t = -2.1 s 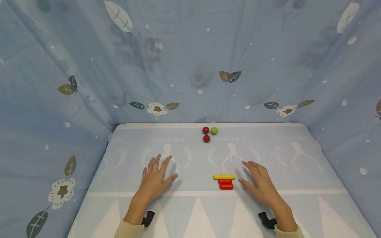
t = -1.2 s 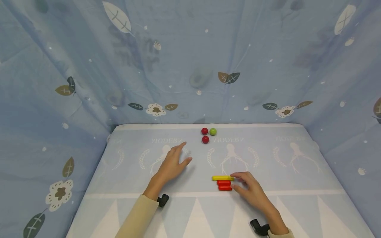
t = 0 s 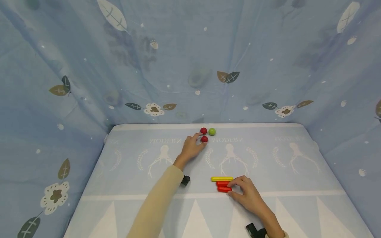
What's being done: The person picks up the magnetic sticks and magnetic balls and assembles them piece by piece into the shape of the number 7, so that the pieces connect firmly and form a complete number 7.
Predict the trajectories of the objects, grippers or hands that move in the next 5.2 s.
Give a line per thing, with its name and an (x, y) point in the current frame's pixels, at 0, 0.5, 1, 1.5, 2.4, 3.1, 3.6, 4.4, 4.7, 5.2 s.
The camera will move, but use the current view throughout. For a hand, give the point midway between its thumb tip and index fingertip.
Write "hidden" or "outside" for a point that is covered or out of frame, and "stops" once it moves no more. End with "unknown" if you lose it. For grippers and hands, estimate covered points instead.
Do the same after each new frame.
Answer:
red magnetic ball: (204, 139) (204, 139) (204, 139) (203, 142) (177, 160) (169, 165) stops
short red magnetic stick: (224, 190) (225, 190) (224, 190) (226, 189) (199, 174) (183, 161) (182, 163) stops
left hand: (202, 138) (202, 139) (202, 140) (201, 143) (176, 161) (169, 166) stops
right hand: (227, 191) (226, 193) (226, 193) (227, 192) (200, 177) (184, 163) (183, 165) (182, 165) (183, 165) (188, 162)

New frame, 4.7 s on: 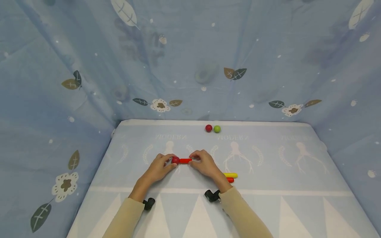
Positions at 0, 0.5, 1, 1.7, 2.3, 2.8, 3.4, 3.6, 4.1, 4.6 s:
green magnetic ball: (217, 129) (217, 129) (217, 129) (217, 129) (217, 129) (217, 129) (216, 126) (214, 128) (203, 144) (198, 151)
right hand: (188, 161) (193, 158) (205, 154) (219, 129) (217, 128) (217, 129) (215, 127) (213, 129) (202, 144) (197, 151)

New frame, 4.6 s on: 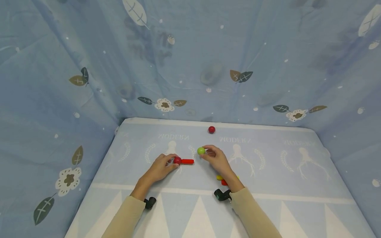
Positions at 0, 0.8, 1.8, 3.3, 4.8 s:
green magnetic ball: (201, 151) (199, 161) stops
right hand: (200, 152) (197, 162) (202, 162) (229, 183) (225, 185)

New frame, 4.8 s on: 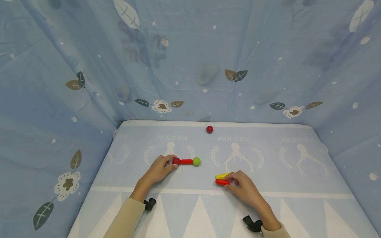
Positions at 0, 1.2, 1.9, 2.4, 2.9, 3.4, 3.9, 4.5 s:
short red magnetic stick: (223, 182) (178, 191) (177, 195) stops
right hand: (223, 184) (178, 193) (177, 196) (178, 195) (188, 189) (202, 186) (214, 181) (219, 176)

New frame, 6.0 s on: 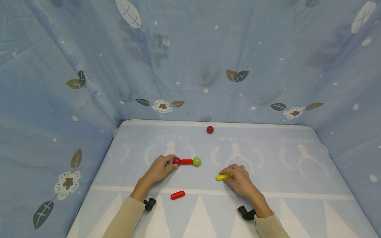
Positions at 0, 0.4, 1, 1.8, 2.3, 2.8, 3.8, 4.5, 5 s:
long yellow magnetic stick: (225, 177) (225, 175) (221, 174) (208, 175) (198, 177) (193, 177) stops
left hand: (175, 163) (176, 163) (176, 163) (176, 163) (176, 163) (176, 163) (176, 163) (173, 172) (178, 191)
right hand: (220, 178) (220, 177) (217, 171) (205, 171) (197, 173) (193, 173) stops

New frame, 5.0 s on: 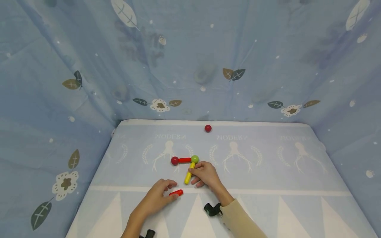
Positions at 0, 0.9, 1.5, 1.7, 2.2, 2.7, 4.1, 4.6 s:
short red magnetic stick: (176, 194) (177, 194) (182, 193) (183, 192) (185, 191) (179, 193) (176, 191) (182, 192)
left hand: (176, 190) (178, 196) (182, 193) (183, 193) (184, 192) (178, 195) (176, 188) (180, 183)

